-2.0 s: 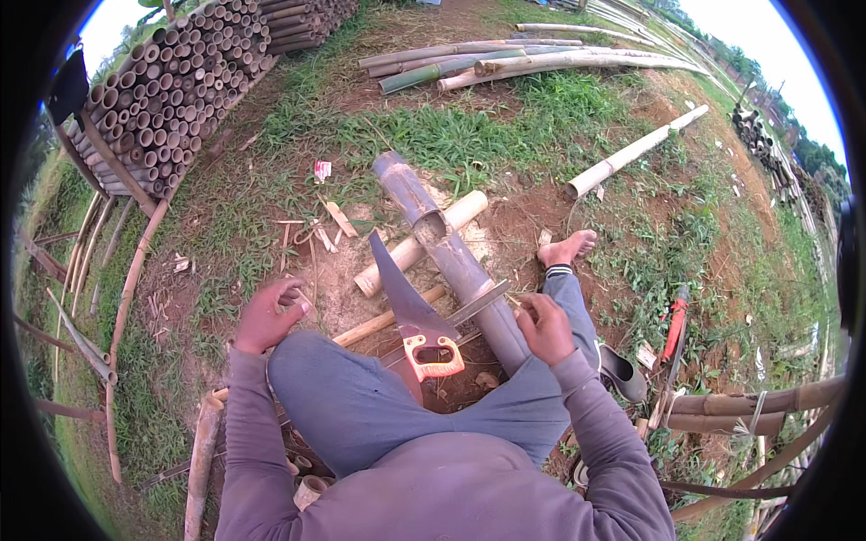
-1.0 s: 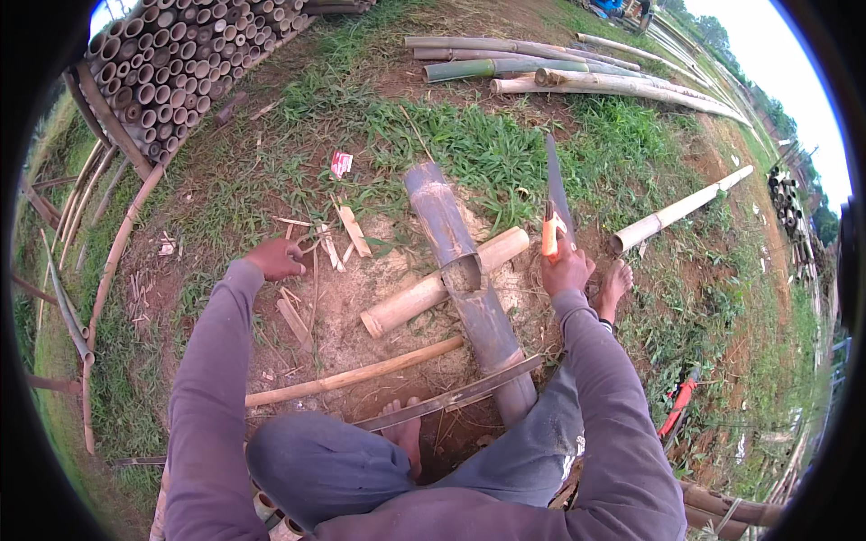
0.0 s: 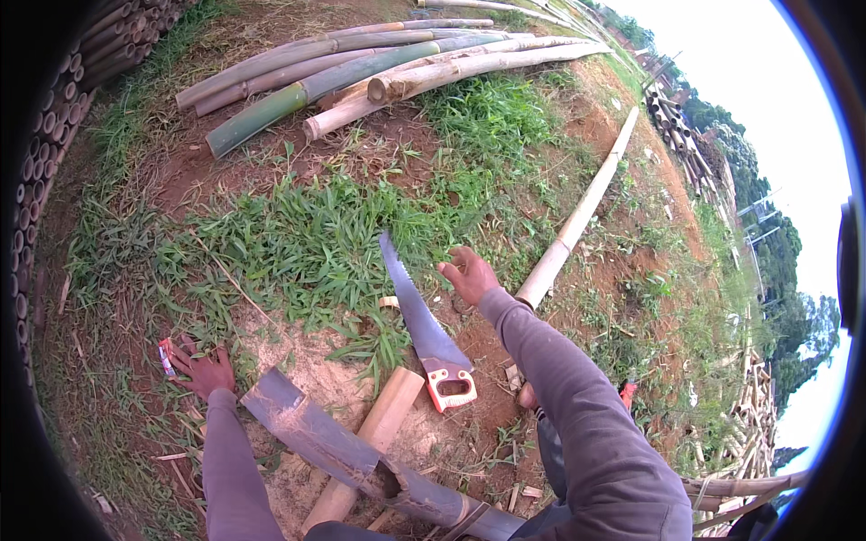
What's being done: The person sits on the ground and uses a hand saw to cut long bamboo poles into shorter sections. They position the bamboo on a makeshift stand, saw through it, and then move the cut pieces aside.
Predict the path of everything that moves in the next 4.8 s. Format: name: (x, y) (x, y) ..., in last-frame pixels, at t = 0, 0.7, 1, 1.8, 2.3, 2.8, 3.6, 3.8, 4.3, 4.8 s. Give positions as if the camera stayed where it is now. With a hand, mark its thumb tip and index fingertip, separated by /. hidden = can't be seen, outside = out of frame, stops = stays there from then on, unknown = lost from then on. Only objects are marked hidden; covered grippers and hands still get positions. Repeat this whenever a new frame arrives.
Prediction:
long thick pale bamboo pole: (480, 65) (456, 69) (465, 67) (536, 194) (469, 226) (497, 199) stops
long slimmer pale bamboo pole: (355, 110) (355, 110) (355, 110) (355, 110) (355, 110) (448, 116) (464, 217) (479, 179) stops
mud-stained bamboo pole: (447, 58) (447, 58) (447, 58) (447, 58) (447, 58) (447, 58) (447, 58) (447, 58) (411, 76) (433, 86)
left hand: (218, 353)/(182, 336) (222, 396)/(205, 398) (222, 392)/(206, 394) (219, 355)/(181, 340) (222, 357)/(181, 340) (218, 365)/(178, 343) (224, 355)/(185, 335) (222, 362)/(182, 342) (225, 386)/(182, 360) (225, 388)/(191, 372)
right hand: (439, 265)/(452, 250) (389, 73)/(408, 98) (415, 74)/(418, 86) (509, 251)/(493, 251) (420, 293)/(445, 273) (385, 142)/(386, 154) (393, 321)/(394, 326) (389, 223)/(392, 222) (360, 112)/(381, 138) (390, 124)/(398, 137)

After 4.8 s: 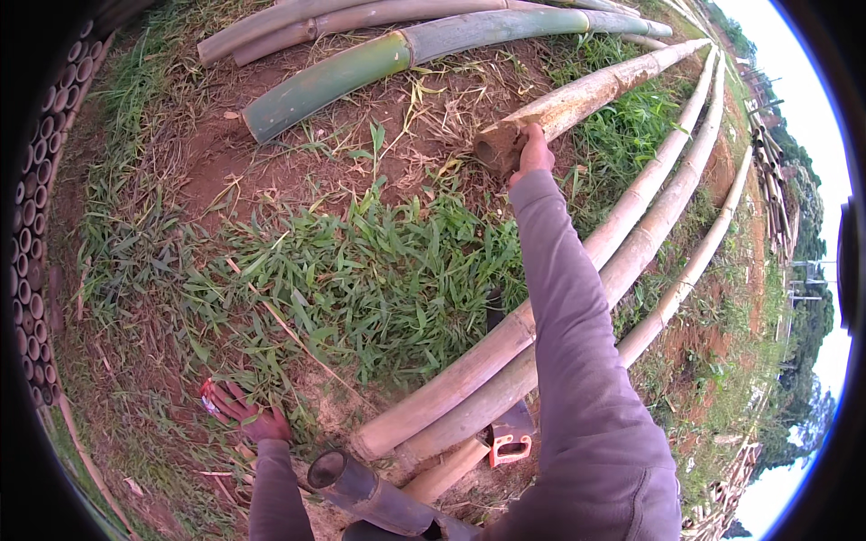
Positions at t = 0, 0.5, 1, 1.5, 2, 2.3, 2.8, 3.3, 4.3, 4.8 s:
long thick pale bamboo pole: (636, 253) (636, 253) (636, 253) (636, 253) (581, 282) (598, 336) (605, 421) outside (424, 493) (423, 512)
mud-stained bamboo pole: (595, 92) (600, 120) (635, 155) (508, 426) (420, 540) stops
dark notched bamboo log: (395, 511) (395, 511) (395, 511) (395, 511) (395, 511) (395, 511) (395, 511) (395, 511) (437, 479) (454, 495)
left hand: (272, 399)/(234, 381) (271, 397)/(244, 386) (275, 398)/(240, 377) (276, 377)/(230, 356) (276, 360)/(227, 343) (257, 362)/(216, 332) outside/(421, 521) outside outside/(330, 540) outside
right hand: (526, 123)/(527, 135) (540, 142)/(538, 161) (554, 175)/(551, 185) (451, 428)/(454, 410) (478, 388)/(463, 366) (545, 464)/(521, 431) outside/(500, 530) outside (466, 528)/(500, 495) (505, 527)/(525, 503)

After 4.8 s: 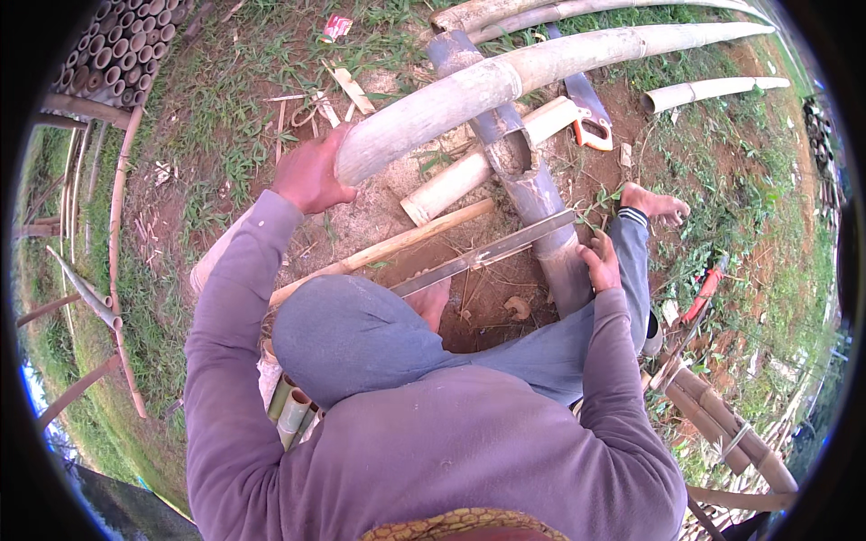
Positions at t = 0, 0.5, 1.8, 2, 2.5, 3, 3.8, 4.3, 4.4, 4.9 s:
long thick pale bamboo pole: (490, 84) (494, 91) (475, 67) (456, 89) (480, 77) (484, 79) (480, 76) (450, 81) (433, 98) (338, 161)
dark notched bamboo log: (518, 169) (524, 158) (541, 159) (541, 159) (535, 149) (531, 155) (494, 139) (495, 146) (495, 151) (477, 146)
left hand: (354, 191)/(349, 124) (354, 199)/(349, 132) (189, 297)/(168, 248) (208, 294)/(187, 255) (285, 216)/(254, 162) (403, 137)/(402, 111) (392, 146)/(389, 113) (354, 155)/(348, 112) (336, 177)/(330, 132) (270, 232)/(251, 182)
right hand: (574, 246)/(596, 226) (513, 182)/(552, 137) (278, 166)/(282, 166) (322, 227)/(334, 198) (550, 263)/(593, 219) (552, 183)/(575, 166) (504, 120)/(520, 116) (531, 260)/(564, 222) (534, 269)/(565, 233) (571, 191)/(584, 170)

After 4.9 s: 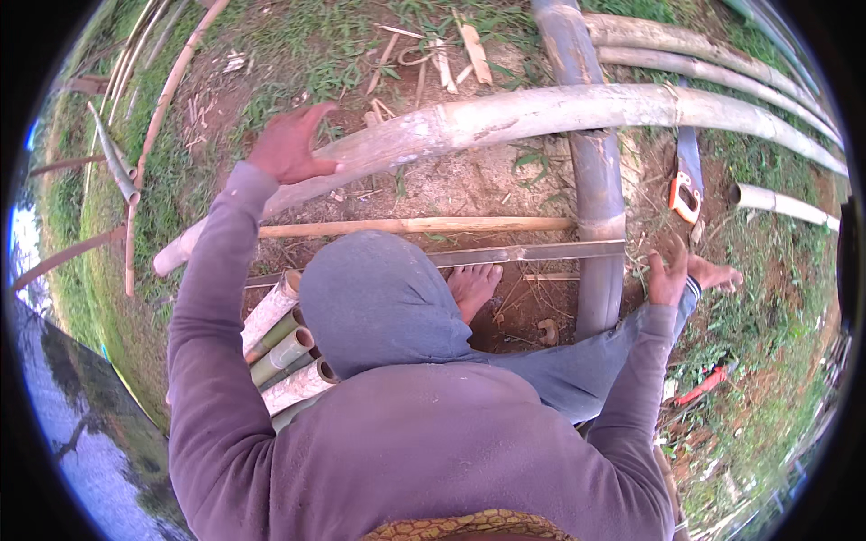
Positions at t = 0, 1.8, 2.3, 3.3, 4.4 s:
thin flat bamboo strip: (440, 258) (384, 234) (403, 248) (320, 205) (363, 169)
white-mottled cut bamboo section: (268, 314) (268, 314) (181, 343) (210, 340) (210, 340)
left hand: (340, 165)/(339, 103) (356, 237)/(339, 222) (255, 222)/(236, 223) (220, 226)/(226, 211) (224, 232)/(228, 230)
right hand: (643, 252)/(660, 236) (519, 234)/(533, 220) (531, 241)/(543, 232) (567, 180)/(575, 149) (495, 151)/(502, 120)

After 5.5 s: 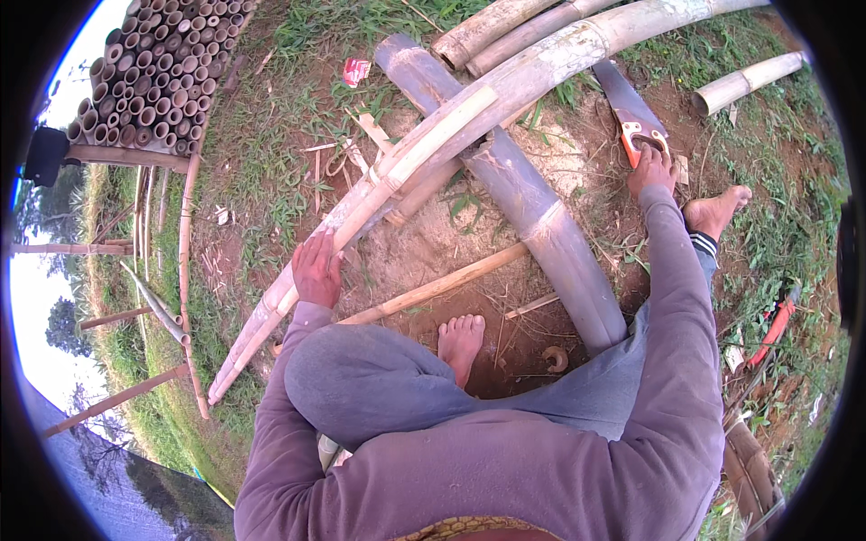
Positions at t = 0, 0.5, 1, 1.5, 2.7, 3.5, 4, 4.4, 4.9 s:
hand saw with orange handle: (629, 111) (649, 149) (698, 134) (546, 135) (526, 113) (591, 226) (547, 225) (512, 226) (500, 225)
long thick pale bamboo pole: (467, 119) (466, 120) (467, 122) (455, 132) (455, 133) (440, 138) (426, 162) (415, 170) (421, 167)
thin flat bamboo strip: (355, 216) (351, 225) (341, 238) (341, 235) (331, 250) (353, 344) stops
left hand: (337, 255)/(329, 230) (339, 254)/(331, 228) (340, 251)/(332, 225) (340, 253)/(332, 228) (344, 249)/(335, 224) (386, 218)/(361, 170) (369, 246)/(349, 200) (360, 256)/(334, 212) (389, 231)/(362, 188)
right hand: (637, 172)/(647, 144) (656, 209)/(662, 206) (678, 234)/(690, 218) (604, 200)/(606, 192) (581, 169)/(586, 164) (639, 300)/(641, 302) (609, 301)/(611, 304) (579, 295)/(588, 268) (565, 293)/(581, 252)

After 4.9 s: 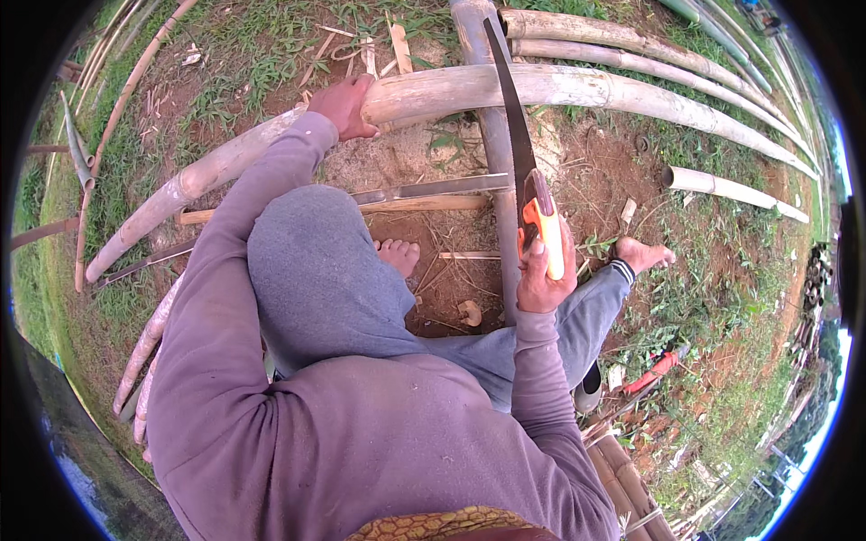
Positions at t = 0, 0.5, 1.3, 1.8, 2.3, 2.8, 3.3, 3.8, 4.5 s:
hand saw with orange handle: (524, 160) (524, 177) (510, 145) (508, 144) (508, 142) (505, 141) (502, 109) (502, 85) (498, 100)
left hand: (373, 131)/(371, 81) (354, 135)/(354, 83) (364, 130)/(363, 84) (366, 130)/(364, 83) (365, 130)/(362, 84) (364, 130)/(363, 85) (365, 128)/(366, 84) (363, 125)/(369, 80) (369, 121)/(374, 69)
right hand: (537, 242)/(557, 218) (539, 260)/(557, 234) (520, 227)/(543, 204) (523, 224)/(547, 202) (524, 222)/(546, 200) (516, 221)/(539, 199) (519, 191)/(538, 171) (518, 163)/(532, 146) (515, 169)/(530, 150)

